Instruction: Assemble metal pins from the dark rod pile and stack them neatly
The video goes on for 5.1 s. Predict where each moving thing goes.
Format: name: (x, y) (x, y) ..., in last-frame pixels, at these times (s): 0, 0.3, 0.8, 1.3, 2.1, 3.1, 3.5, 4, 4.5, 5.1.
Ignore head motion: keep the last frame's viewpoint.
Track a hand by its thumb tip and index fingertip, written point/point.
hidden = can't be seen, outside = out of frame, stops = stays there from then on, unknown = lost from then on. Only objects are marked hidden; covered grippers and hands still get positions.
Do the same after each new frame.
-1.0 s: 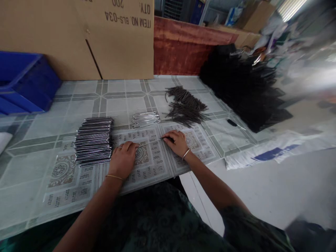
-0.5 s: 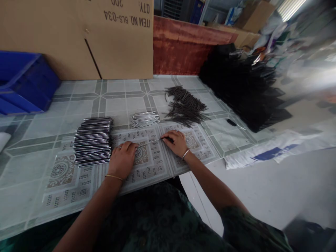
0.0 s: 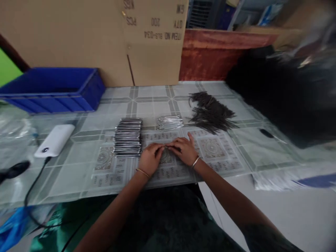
silver metal pin: (165, 146) (142, 141) hidden hidden hidden hidden hidden hidden hidden hidden
thin black sleeve: (171, 147) (148, 141) hidden hidden hidden hidden hidden hidden hidden hidden
silver metal pin: hidden hidden hidden hidden (171, 130) (172, 140) (172, 141) (156, 141) hidden hidden
thin black sleeve: hidden hidden hidden hidden (201, 122) (189, 139) (188, 140) (162, 142) hidden hidden
left hand: (162, 148)/(164, 147) (141, 144)/(143, 140) (121, 139)/(114, 129) (162, 140)/(164, 135) (162, 134)/(162, 133) (161, 146)/(164, 143) (161, 147)/(164, 143) (155, 143)/(155, 137) (113, 126)/(112, 123) (119, 127)/(120, 123)
right hand: (169, 147)/(167, 146) (148, 142)/(145, 141) (128, 132)/(127, 129) (199, 131)/(198, 126) (200, 122)/(197, 122) (183, 139)/(181, 137) (183, 140)/(181, 139) (159, 144)/(158, 143) (119, 133)/(119, 131) (121, 130)/(131, 117)

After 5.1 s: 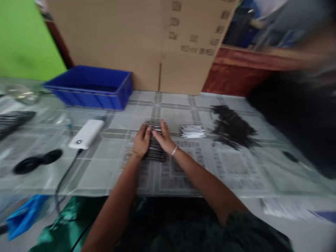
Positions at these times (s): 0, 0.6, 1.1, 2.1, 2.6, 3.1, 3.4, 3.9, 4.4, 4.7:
silver metal pin: hidden hidden (200, 139) (197, 149) (198, 150) (198, 149) (198, 150) (198, 151) (187, 146) (155, 135)
thin black sleeve: hidden hidden hidden (216, 150) (216, 150) (215, 150) (217, 151) (214, 152) (193, 148) (160, 135)
left hand: (151, 129)/(148, 125) (189, 145)/(190, 139) (189, 142)/(187, 141) (188, 152)/(187, 151) (189, 152)/(188, 151) (190, 153)/(188, 151) (188, 153)/(188, 151) (189, 153)/(189, 152) (189, 148)/(186, 139) (156, 139)/(151, 129)
right hand: (152, 132)/(160, 121) (223, 149)/(215, 146) unknown

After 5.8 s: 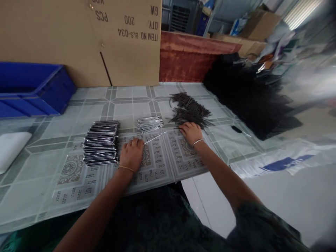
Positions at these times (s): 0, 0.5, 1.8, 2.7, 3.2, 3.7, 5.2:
thin black sleeve: hidden (176, 124) (173, 137) (152, 142) hidden hidden hidden
silver metal pin: hidden hidden hidden hidden (126, 137) (126, 137) (155, 139)
left hand: (142, 145)/(142, 145) (147, 147)/(145, 144) (147, 144)/(147, 145) (145, 144)/(148, 143) (72, 140)/(70, 130) (87, 138)/(87, 130) (145, 144)/(147, 143)
right hand: (181, 130)/(179, 128) (177, 126)/(175, 125) (168, 138)/(165, 137) (149, 145)/(146, 141) (84, 140)/(83, 139) (95, 130)/(112, 121) (176, 119)/(174, 117)

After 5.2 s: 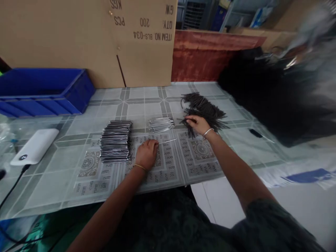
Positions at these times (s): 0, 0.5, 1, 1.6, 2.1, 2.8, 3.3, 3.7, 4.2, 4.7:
silver metal pin: (166, 141) (164, 142) (161, 143) (165, 138) (165, 138) (165, 139) (163, 144) (125, 139) hidden hidden
thin black sleeve: (189, 120) (209, 120) (181, 134) (184, 137) (184, 136) (182, 137) (178, 142) (141, 138) hidden hidden
left hand: (156, 145)/(157, 144) (156, 146)/(158, 140) (156, 146)/(157, 139) (154, 144)/(155, 138) (154, 144)/(155, 139) (154, 144)/(155, 139) (157, 145)/(156, 139) (127, 138)/(128, 131) unknown
right hand: (187, 121)/(185, 118) (211, 114)/(212, 113) (177, 135)/(175, 131) (177, 138)/(175, 134) (178, 137)/(175, 135) (177, 139)/(174, 136) (174, 143)/(170, 142) (137, 139)/(136, 139) (109, 128)/(113, 121) (119, 127)/(131, 120)

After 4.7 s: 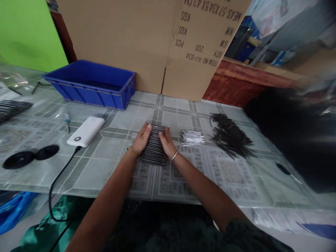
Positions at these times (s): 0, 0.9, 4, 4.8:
left hand: (149, 125)/(149, 123) (153, 132)/(149, 124) (190, 169)/(190, 167) (189, 165)/(187, 163)
right hand: (163, 131)/(168, 126) (193, 151)/(191, 144) (177, 157)/(169, 155) (226, 154)/(224, 151)

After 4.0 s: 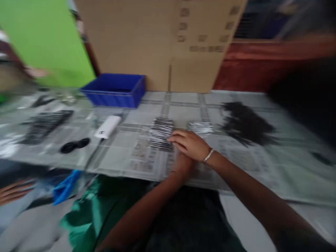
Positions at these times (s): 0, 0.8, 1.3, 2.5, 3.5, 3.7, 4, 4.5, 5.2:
silver metal pin: hidden (202, 150) (202, 150) (211, 153) (205, 149) (202, 150) (202, 150) (202, 151) (185, 146)
thin black sleeve: hidden hidden (249, 134) (223, 153) (219, 153) (224, 153) (220, 152) (220, 152) (192, 147)
left hand: (196, 157)/(196, 155) (195, 153)/(193, 152) (195, 152)/(194, 152) (211, 156)/(210, 154) (203, 156)/(201, 150) (194, 153)/(193, 152) (193, 152)/(191, 153) (193, 152)/(191, 152) (183, 143)/(183, 141)
right hand: (178, 142)/(171, 141) (238, 143)/(238, 141) (247, 136)/(242, 132) (218, 155)/(213, 153) (217, 156)/(210, 149) (223, 152)/(217, 149) (215, 150)/(212, 149) (214, 152)/(212, 150) (189, 148)/(189, 147)

